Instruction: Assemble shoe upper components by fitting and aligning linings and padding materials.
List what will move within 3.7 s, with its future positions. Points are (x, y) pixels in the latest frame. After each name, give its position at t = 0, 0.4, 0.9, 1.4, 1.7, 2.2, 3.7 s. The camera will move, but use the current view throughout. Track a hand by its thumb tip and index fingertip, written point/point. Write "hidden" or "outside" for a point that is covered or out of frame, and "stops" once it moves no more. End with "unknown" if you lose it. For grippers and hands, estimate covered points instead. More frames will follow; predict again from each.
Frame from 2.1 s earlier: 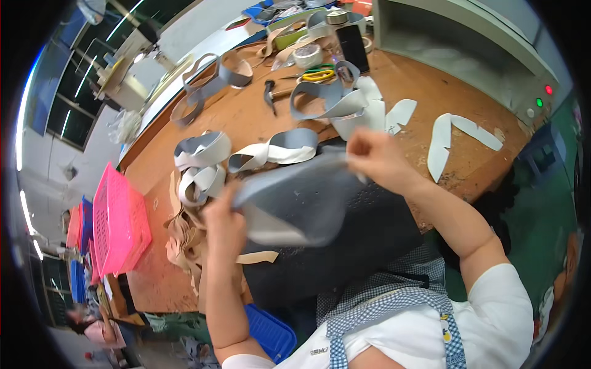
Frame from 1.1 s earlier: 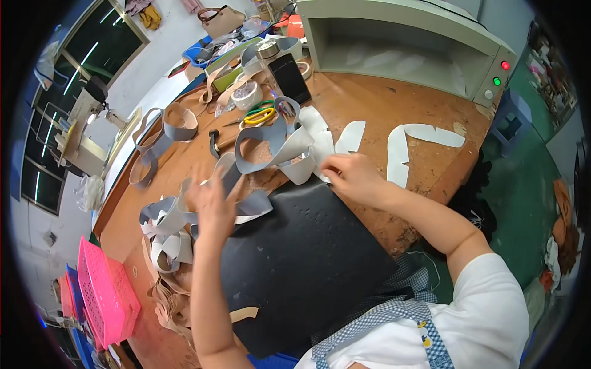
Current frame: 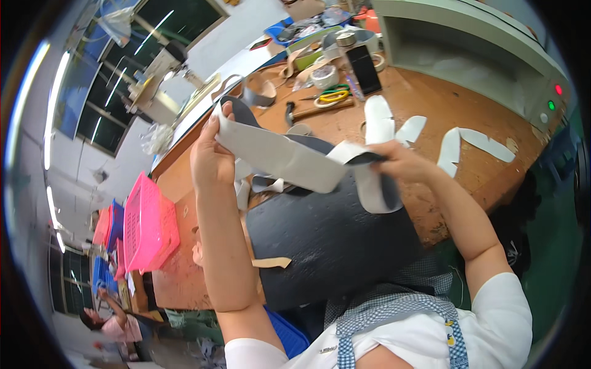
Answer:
grey and cream shoe upper loop: (277, 152) (224, 203) (293, 229) (335, 226) (334, 229) (308, 231) (318, 236)
grey and cream shoe upper loop: (369, 177) (375, 115) (357, 126) stops
left hand: (215, 116)/(223, 110) (201, 186)/(208, 171) (252, 194)/(261, 182) (280, 218)/(267, 212) (297, 220)/(286, 212) (257, 203)/(258, 192) (370, 278)/(375, 259)
right hand: (377, 169)/(358, 160) (380, 116)/(384, 111) (312, 231)/(304, 234) (388, 218)/(371, 219) (383, 227)/(372, 225) (352, 278)/(344, 270) (524, 90)/(525, 87)

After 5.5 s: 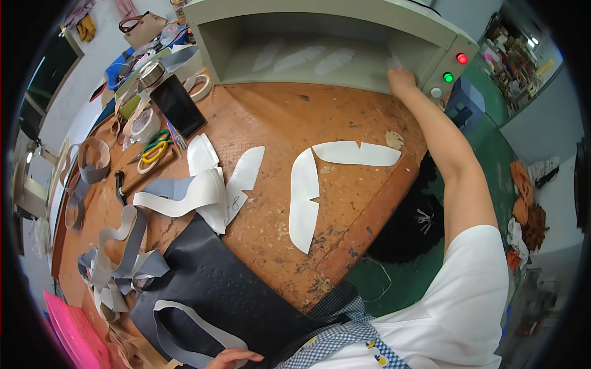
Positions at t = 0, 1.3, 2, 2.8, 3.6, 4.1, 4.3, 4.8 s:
grey and cream shoe upper loop: (196, 337) (196, 337) (196, 337) (186, 328) (179, 337) stops
white notched padding piece: (394, 63) (270, 313) (262, 329) (238, 341) (207, 341) stops
left hand: outside/(247, 355) (281, 326)/(288, 312) (266, 359)/(272, 346) (217, 352)/(215, 342) (205, 353)/(211, 336) (210, 356)/(211, 340) stops
right hand: (394, 81)/(391, 77) (296, 314)/(301, 319) (258, 328)/(250, 319) (244, 349)/(235, 335) (213, 347)/(202, 333) (206, 347)/(204, 334) (196, 346)/(195, 333) (195, 334)/(197, 327)

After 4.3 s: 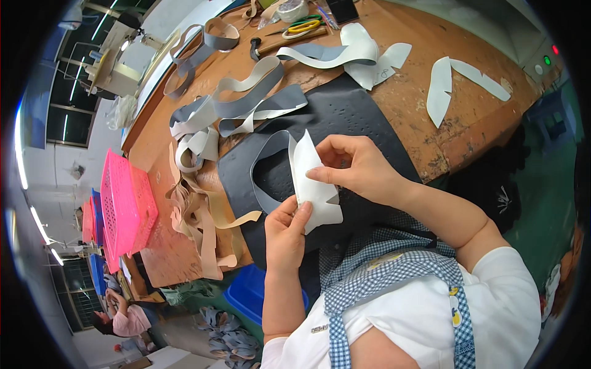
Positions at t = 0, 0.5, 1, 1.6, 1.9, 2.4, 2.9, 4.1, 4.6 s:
grey and cream shoe upper loop: (284, 173) (284, 174) (276, 178) (273, 183) (278, 182) (279, 180) (279, 172) (256, 177) (290, 154)
white notched padding piece: (314, 183) (315, 183) (312, 191) (305, 202) (307, 202) (308, 193) (309, 184) (264, 188) (300, 185)
left hand: (309, 204)/(316, 191) (306, 204)/(314, 192) (311, 200)/(309, 188) (311, 207)/(306, 191) (317, 208)/(314, 194) (315, 207)/(311, 201) (286, 197)/(264, 187) (233, 191)/(247, 183) (308, 186)/(294, 176)
right hand: (313, 173)/(315, 165) (314, 164)/(317, 160) (316, 173)/(320, 170) (306, 190)/(305, 180) (302, 172)/(303, 163) (305, 169)/(309, 136) (325, 190)/(327, 177) (276, 175)/(269, 178) (322, 202)/(312, 188)

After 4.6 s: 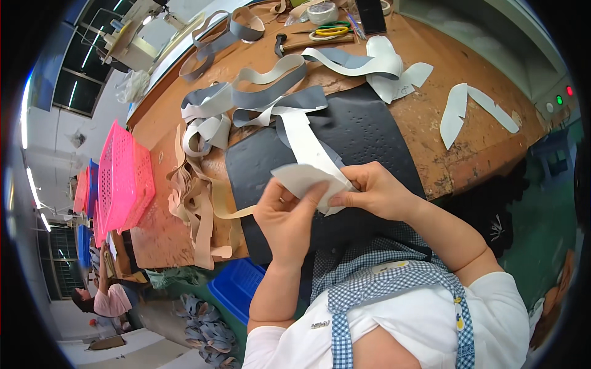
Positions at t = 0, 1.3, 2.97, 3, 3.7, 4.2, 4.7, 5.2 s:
grey and cream shoe upper loop: (307, 152) (330, 153) (316, 146) (314, 145) (322, 166) (318, 170) (285, 186) (332, 213)
white notched padding piece: (312, 184) (340, 193) (330, 156) (329, 155) (332, 179) (328, 182) (294, 188) (291, 193)
left hand: (322, 186)/(309, 175) (335, 173)/(329, 171) (344, 182)/(327, 157) (349, 183)/(328, 159) (326, 178)/(329, 168) (316, 176)/(318, 166) (276, 172)/(277, 164) (285, 198)/(292, 181)
right hand: (332, 203)/(322, 189) (345, 206)/(337, 199) (334, 127)/(340, 155) (335, 126)/(340, 154) (330, 134)/(325, 164) (327, 171)/(336, 173) (327, 212)/(323, 201) (373, 211)/(349, 203)

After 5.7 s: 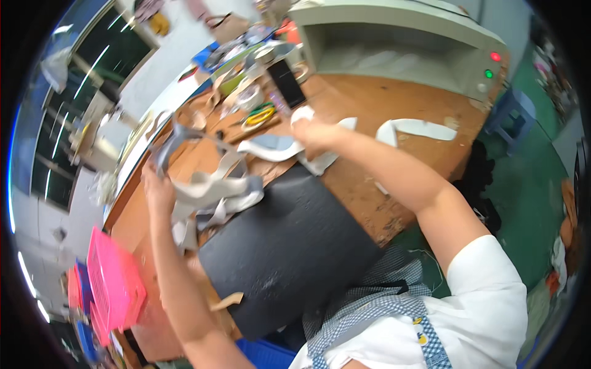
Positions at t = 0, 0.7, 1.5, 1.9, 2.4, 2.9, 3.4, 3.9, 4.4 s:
grey and cream shoe upper loop: (199, 171) (221, 164) stops
grey and cream shoe upper loop: (274, 146) (247, 228) (259, 244) (259, 244) (259, 244) (259, 244) (281, 231) (292, 225) (291, 225)
white notched padding piece: (404, 61) (404, 61) (410, 60) (372, 114) (329, 247) (340, 248) (333, 247) (326, 248) (323, 249)
left hand: (158, 177)/(148, 163) (200, 278)/(205, 265) (220, 295)/(200, 293) (314, 227)/(302, 202) (342, 249)/(342, 240) (261, 290)/(258, 266) (293, 269)/(293, 264) (312, 254)/(320, 244) (309, 257)/(318, 248)
right hand: (301, 156)/(285, 129) (377, 80)/(377, 80) (392, 63)/(392, 60) (398, 87)/(399, 89) (375, 211)/(384, 248) (349, 237)/(340, 232) (342, 245)/(335, 228) (331, 249)/(326, 229) (327, 252)/(322, 232)

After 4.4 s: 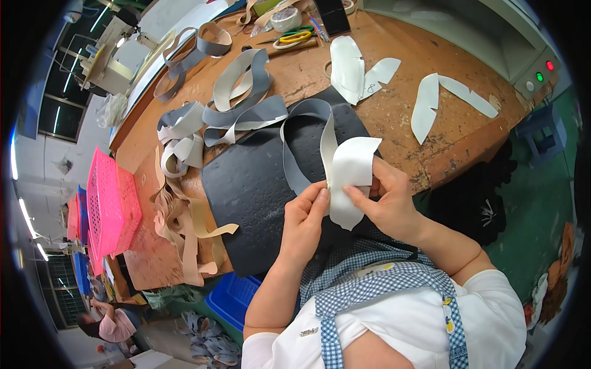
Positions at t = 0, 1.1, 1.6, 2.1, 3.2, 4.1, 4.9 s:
grey and cream shoe upper loop: (311, 152) (309, 155) (309, 152) (306, 154) (302, 155) (299, 160) (302, 166)
white notched padding piece: (352, 182) (342, 181) (350, 178) (343, 182) (327, 183) (316, 191) (315, 198)
left hand: (327, 191)/(337, 184) (315, 193)/(326, 192) (319, 189)/(332, 186) (322, 193)/(330, 188) (324, 202)/(323, 189) (323, 211)/(320, 191) (310, 214)/(302, 205)
right hand: (348, 190)/(347, 165) (337, 196)/(335, 183) (344, 189)/(343, 166) (337, 190)/(337, 166) (326, 177)/(326, 157) (312, 167)/(318, 144) (333, 147)/(349, 107)

